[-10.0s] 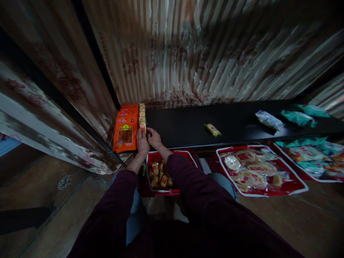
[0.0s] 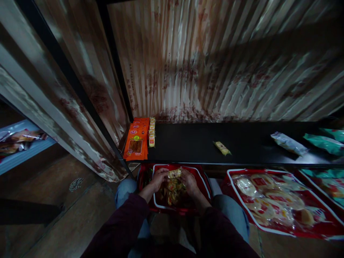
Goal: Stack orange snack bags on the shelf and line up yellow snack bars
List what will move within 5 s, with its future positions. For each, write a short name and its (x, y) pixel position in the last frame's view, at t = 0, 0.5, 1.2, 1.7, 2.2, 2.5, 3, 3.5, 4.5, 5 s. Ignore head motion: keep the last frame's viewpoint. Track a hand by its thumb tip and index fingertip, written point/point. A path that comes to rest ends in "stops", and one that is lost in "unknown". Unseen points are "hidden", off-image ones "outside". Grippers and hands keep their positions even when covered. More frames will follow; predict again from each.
yellow snack bar with red label: (174, 173) (175, 174) (174, 176) (176, 170) (177, 169) (177, 167) (178, 165) (177, 166) (175, 167) (177, 171)
left hand: (169, 174)/(169, 172) (170, 175)/(169, 173) (169, 176)/(167, 174) (175, 175)/(171, 174) (175, 173)/(172, 172) (176, 172)/(173, 171) (176, 171)/(174, 169) (173, 168)/(173, 167) (172, 169)/(171, 166) (174, 173)/(174, 172)

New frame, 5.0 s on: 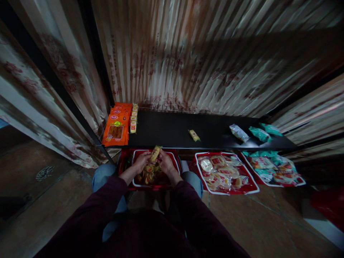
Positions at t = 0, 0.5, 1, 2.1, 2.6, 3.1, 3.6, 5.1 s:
yellow snack bar with red label: (155, 153) (156, 153) (154, 155) (155, 153) (154, 155) (153, 153) (150, 144) (148, 142)
left hand: (153, 155)/(153, 154) (157, 158)/(157, 156) (153, 157)/(155, 156) (154, 156)/(155, 155) (152, 160)/(153, 157) (153, 157)/(152, 155) (148, 150)/(148, 147) (147, 147)/(147, 145)
right hand: (161, 149)/(159, 153) (160, 150)/(159, 153) (158, 153)/(158, 154) (156, 155)/(156, 152) (155, 157)/(156, 153) (155, 157)/(155, 151) (150, 148)/(151, 143) (149, 146)/(150, 141)

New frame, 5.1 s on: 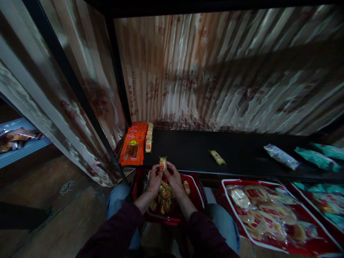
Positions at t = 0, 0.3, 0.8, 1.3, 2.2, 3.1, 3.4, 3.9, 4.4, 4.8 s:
yellow snack bar with red label: (163, 164) (164, 164) (164, 165) (163, 168) (161, 164) (157, 157) (155, 156) (153, 155) (149, 149) (148, 150)
left hand: (162, 170)/(162, 167) (162, 170)/(162, 166) (161, 170)/(161, 167) (160, 170)/(160, 171) (159, 170)/(159, 168) (155, 164)/(155, 161) (152, 164)/(152, 158) (149, 161)/(150, 157) (147, 156)/(146, 149) (147, 157)/(148, 151)
right hand: (164, 168)/(165, 162) (166, 168)/(166, 162) (166, 169)/(166, 163) (166, 172)/(165, 166) (163, 171)/(163, 164) (159, 163)/(160, 158) (157, 161)/(157, 156) (154, 159)/(155, 157) (150, 153)/(151, 150) (150, 153)/(150, 151)

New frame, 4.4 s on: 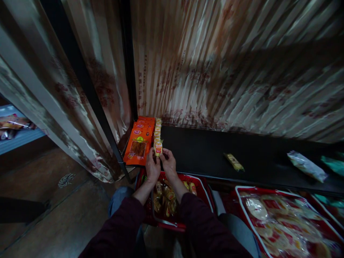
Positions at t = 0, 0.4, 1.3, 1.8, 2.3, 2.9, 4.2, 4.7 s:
left hand: (157, 157)/(155, 149) (156, 158)/(157, 150) (156, 158)/(157, 150) (155, 159)/(157, 149) (158, 159)/(158, 148) (158, 157)/(158, 147) (161, 143)/(159, 135) (160, 143)/(157, 135)
right hand: (160, 153)/(161, 150) (159, 153)/(159, 150) (158, 153)/(159, 147) (162, 146)/(164, 143) (160, 142)/(158, 139) (163, 135)/(161, 135) (164, 129)/(161, 127) (165, 126)/(163, 126)

